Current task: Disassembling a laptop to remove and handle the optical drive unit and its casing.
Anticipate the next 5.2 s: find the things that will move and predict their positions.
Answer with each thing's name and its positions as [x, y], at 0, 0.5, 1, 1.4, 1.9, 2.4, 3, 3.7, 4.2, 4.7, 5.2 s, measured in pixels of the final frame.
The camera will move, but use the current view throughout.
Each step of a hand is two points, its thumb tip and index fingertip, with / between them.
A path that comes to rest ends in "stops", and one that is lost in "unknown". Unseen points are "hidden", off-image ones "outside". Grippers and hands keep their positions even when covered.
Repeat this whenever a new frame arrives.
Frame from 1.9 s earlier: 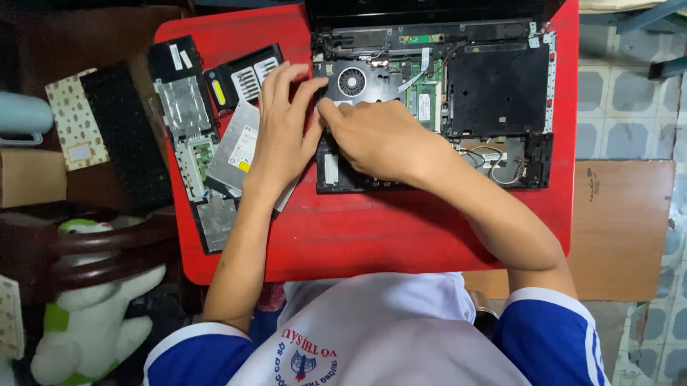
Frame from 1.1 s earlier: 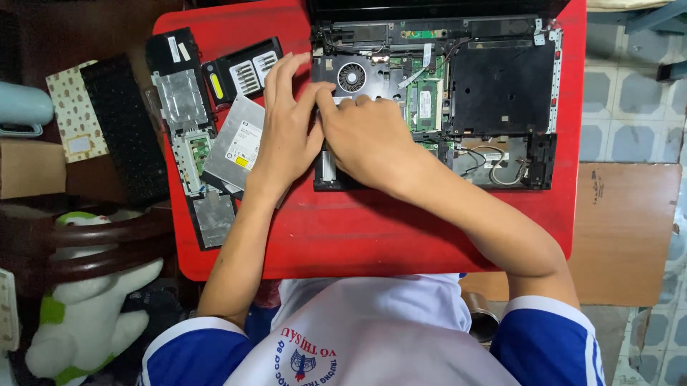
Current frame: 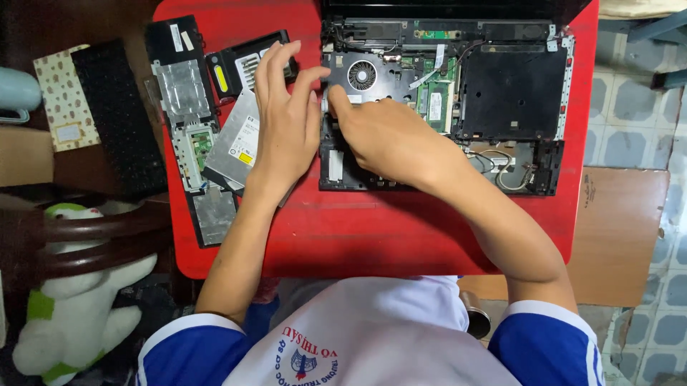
left hand: [306, 95]/[326, 75] [295, 86]/[310, 67] [304, 86]/[310, 68] [296, 77]/[311, 68] [306, 77]/[317, 73] [309, 83]/[312, 57] [315, 88]/[318, 72] [324, 96]/[326, 84] [317, 93]/[320, 81] stops
right hand: [374, 136]/[343, 108] [366, 131]/[354, 118] [371, 134]/[355, 123] [376, 133]/[356, 128] [362, 142]/[352, 130] [361, 147]/[342, 129] [360, 138]/[337, 110] [353, 132]/[351, 124] [355, 129]/[344, 107] [351, 130]/[357, 126] [349, 124]/[359, 125]

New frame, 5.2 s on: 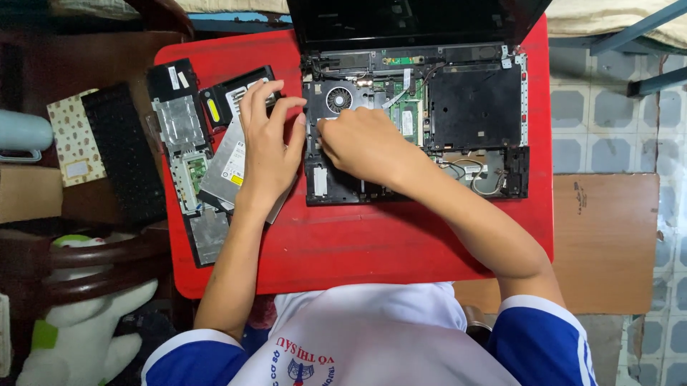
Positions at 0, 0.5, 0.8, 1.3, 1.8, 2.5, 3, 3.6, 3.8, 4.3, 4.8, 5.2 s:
small silver screwdriver: hidden [353, 114] [339, 121] hidden hidden hidden hidden hidden hidden hidden hidden hidden
left hand: [300, 116]/[303, 106] [302, 117]/[307, 106] [307, 119]/[312, 110] [307, 118]/[311, 109] [307, 120]/[311, 109] [306, 121]/[308, 110] [312, 125]/[311, 110] [313, 128]/[313, 113] [324, 136]/[322, 122] [324, 129]/[319, 127] [298, 124]/[289, 94] [270, 105]/[268, 86]
right hand: [330, 143]/[341, 144] [367, 121]/[359, 132] [367, 125]/[342, 130] [348, 128]/[341, 128] [349, 130]/[347, 128] [333, 126]/[328, 112] [330, 124]/[328, 111] [347, 139]/[333, 125] [343, 134]/[333, 115] [319, 133]/[320, 112] [347, 138]/[333, 93] [346, 142]/[328, 126]

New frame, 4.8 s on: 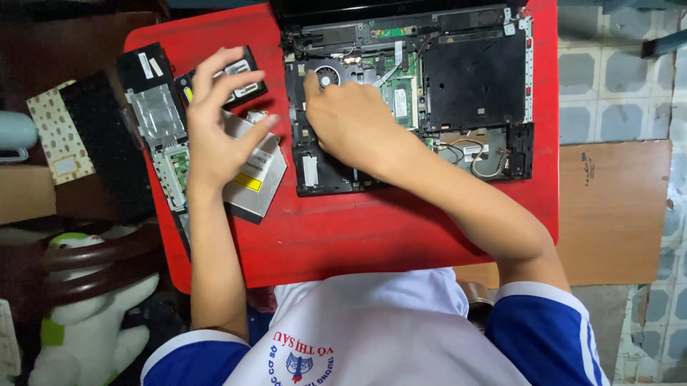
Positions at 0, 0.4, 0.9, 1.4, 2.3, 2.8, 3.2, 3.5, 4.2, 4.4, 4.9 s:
left hand: [277, 112]/[265, 78] [245, 91]/[242, 71] [248, 94]/[257, 82] [211, 84]/[214, 67] [219, 86]/[218, 70] [210, 85]/[202, 62] [178, 79]/[178, 59] [192, 83]/[194, 67] [199, 82]/[201, 68] [198, 82]/[201, 68] [207, 83]/[209, 69]
right hand: [335, 122]/[317, 73] [334, 127]/[313, 110] [310, 122]/[311, 104] [314, 121]/[316, 104] [327, 112]/[325, 105] [334, 116]/[317, 105] [312, 115]/[325, 104] [317, 115]/[317, 99] [319, 104]/[325, 98] [338, 117]/[319, 110] [330, 108]/[334, 106]

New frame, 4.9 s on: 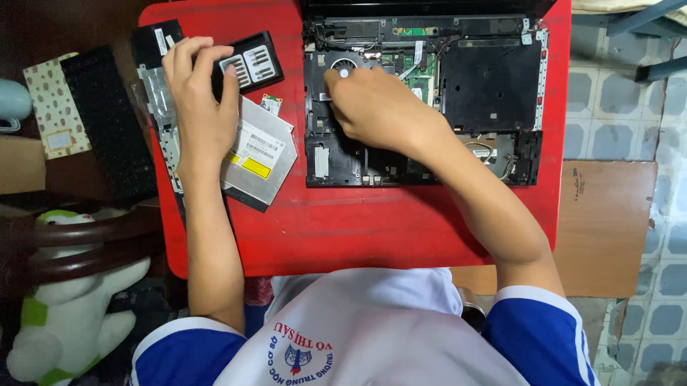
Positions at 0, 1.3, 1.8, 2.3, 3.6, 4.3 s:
left hand: [228, 65]/[231, 52] [212, 71]/[232, 53] [220, 71]/[238, 56] [224, 68]/[235, 55] [232, 72]/[240, 58] [236, 72]/[236, 58]
right hand: [348, 102]/[352, 100] [350, 97]/[352, 106] [348, 102]/[344, 104] [363, 117]/[345, 111] [354, 117]/[340, 104] [357, 111]/[342, 104]

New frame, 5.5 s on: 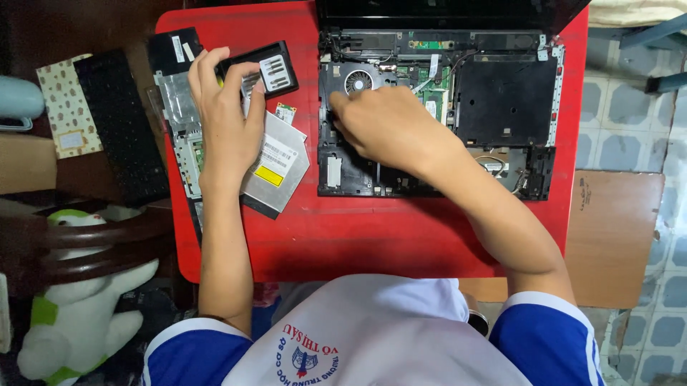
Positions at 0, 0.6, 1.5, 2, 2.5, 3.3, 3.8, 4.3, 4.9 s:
silver optical drive with yellow label: [267, 160] [267, 160] [267, 160] [267, 160] [267, 156] [270, 155] [352, 131] [397, 113] [399, 113]
small silver screwdriver: hidden hidden hidden [356, 103] [446, 126] [472, 119] [460, 109] [572, 70] [488, 114]
left hand: [256, 83]/[257, 70] [262, 86]/[262, 73] [262, 84]/[260, 71] [251, 86]/[246, 72] [273, 129]/[225, 102] [248, 114]/[241, 120] [341, 81]/[339, 88] [410, 67]/[402, 48] [427, 164]/[403, 86]
right hand: [342, 120]/[353, 115] [359, 109]/[361, 106] [368, 118]/[364, 121] [355, 105]/[357, 111] [431, 124]/[431, 133] [459, 103]/[454, 115] [440, 105]/[444, 99] [558, 61]/[561, 63] [471, 102]/[481, 115]

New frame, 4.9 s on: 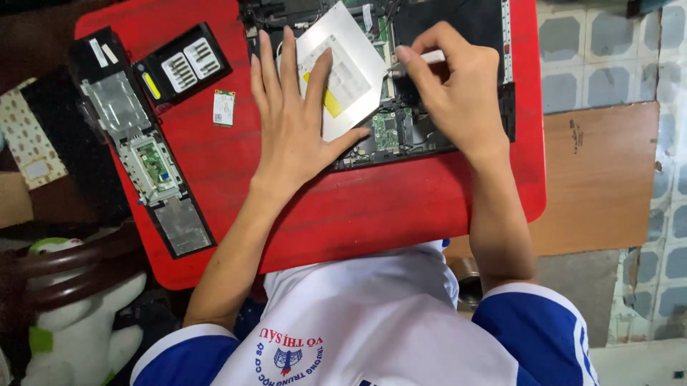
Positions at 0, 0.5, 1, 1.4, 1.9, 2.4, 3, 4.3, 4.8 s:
left hand: [374, 127]/[331, 46] [356, 132]/[310, 59] [351, 135]/[309, 68] [351, 132]/[306, 83] stops
right hand: [401, 49]/[416, 62] [400, 48]/[418, 63] [396, 54]/[416, 65] [399, 53]/[418, 63] [403, 50]/[411, 48] [404, 54]/[410, 52] [405, 52]/[409, 52] [399, 58]/[401, 43] [401, 58]/[403, 40]

